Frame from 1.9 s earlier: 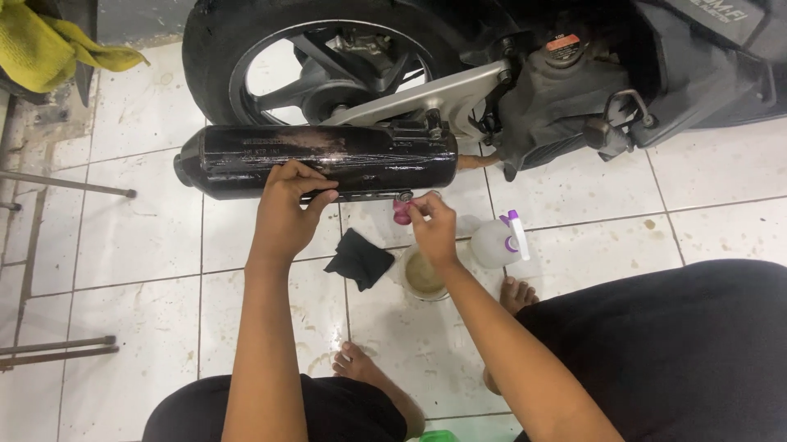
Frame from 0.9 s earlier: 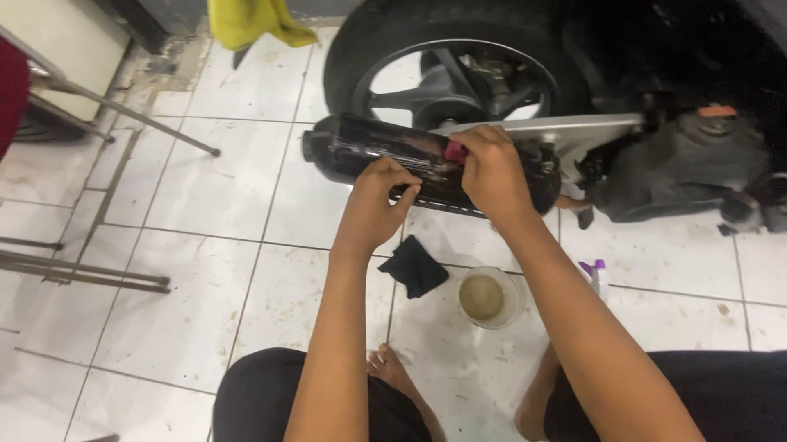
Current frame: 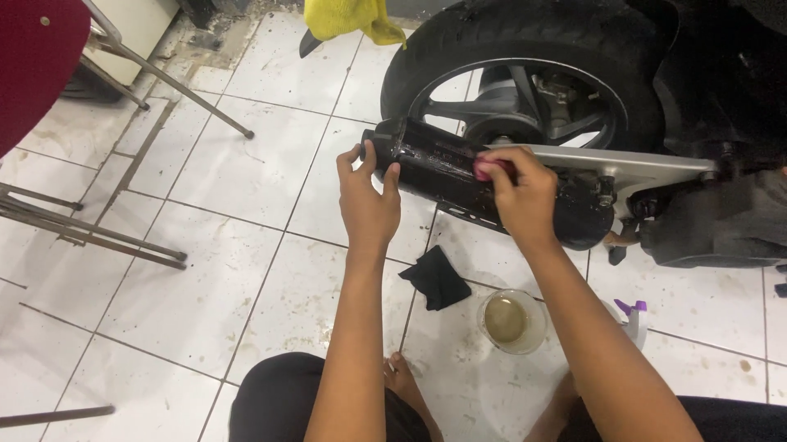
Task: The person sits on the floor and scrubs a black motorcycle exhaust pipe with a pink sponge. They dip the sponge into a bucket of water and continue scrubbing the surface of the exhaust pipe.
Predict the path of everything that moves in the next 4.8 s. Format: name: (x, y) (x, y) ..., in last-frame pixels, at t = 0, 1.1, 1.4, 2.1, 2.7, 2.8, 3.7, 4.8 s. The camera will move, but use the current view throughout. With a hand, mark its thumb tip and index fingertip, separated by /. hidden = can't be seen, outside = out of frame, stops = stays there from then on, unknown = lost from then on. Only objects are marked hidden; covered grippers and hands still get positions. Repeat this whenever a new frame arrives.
pink sponge: (486, 168) (530, 187) (510, 177) (545, 206) (576, 221) (590, 227) (598, 228) (611, 233)
right hand: (478, 163)/(479, 162) (524, 176)/(528, 175) (506, 164)/(507, 166) (538, 195)/(539, 197) (575, 212)/(580, 210) (592, 220)/(597, 218) (601, 224)/(606, 220) (616, 224)/(619, 224)

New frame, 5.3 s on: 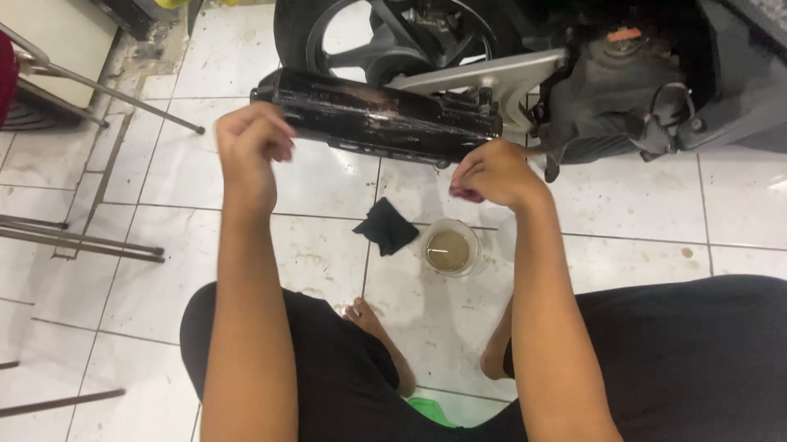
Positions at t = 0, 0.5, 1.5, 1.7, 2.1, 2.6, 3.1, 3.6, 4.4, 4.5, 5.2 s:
left hand: (283, 129)/(295, 134) (447, 269)/(425, 281) (429, 255)/(425, 263) (429, 257)/(428, 264) (426, 261)/(424, 265) (426, 258)/(423, 263) stops
right hand: (458, 189)/(449, 187) (429, 252)/(429, 243) (453, 279)/(452, 265) (442, 270)/(446, 262) (444, 255)/(447, 254) (437, 249)/(444, 248) (449, 269)/(450, 258) (435, 253)/(446, 251) stops

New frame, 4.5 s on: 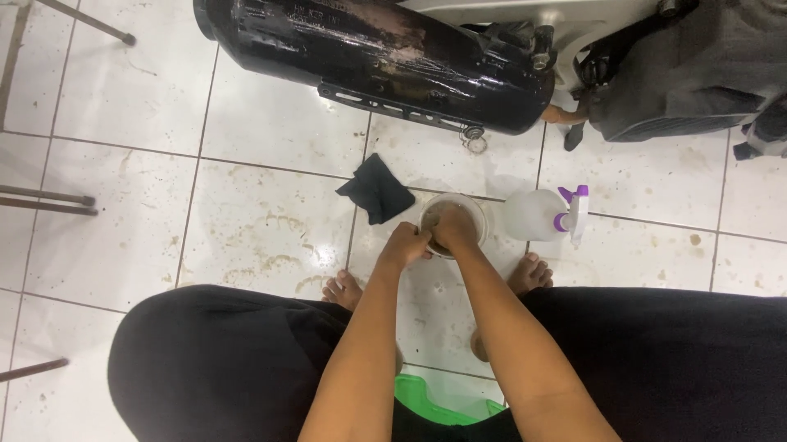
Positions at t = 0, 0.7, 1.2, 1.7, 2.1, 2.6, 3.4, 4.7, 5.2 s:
right hand: (440, 230)/(441, 229) (436, 226)/(441, 224) (438, 223)/(442, 217) (439, 221)/(443, 220) (432, 234)/(432, 237) (433, 233)/(435, 229) (439, 233)/(442, 221) (429, 219)/(427, 214) (433, 217)/(431, 214)

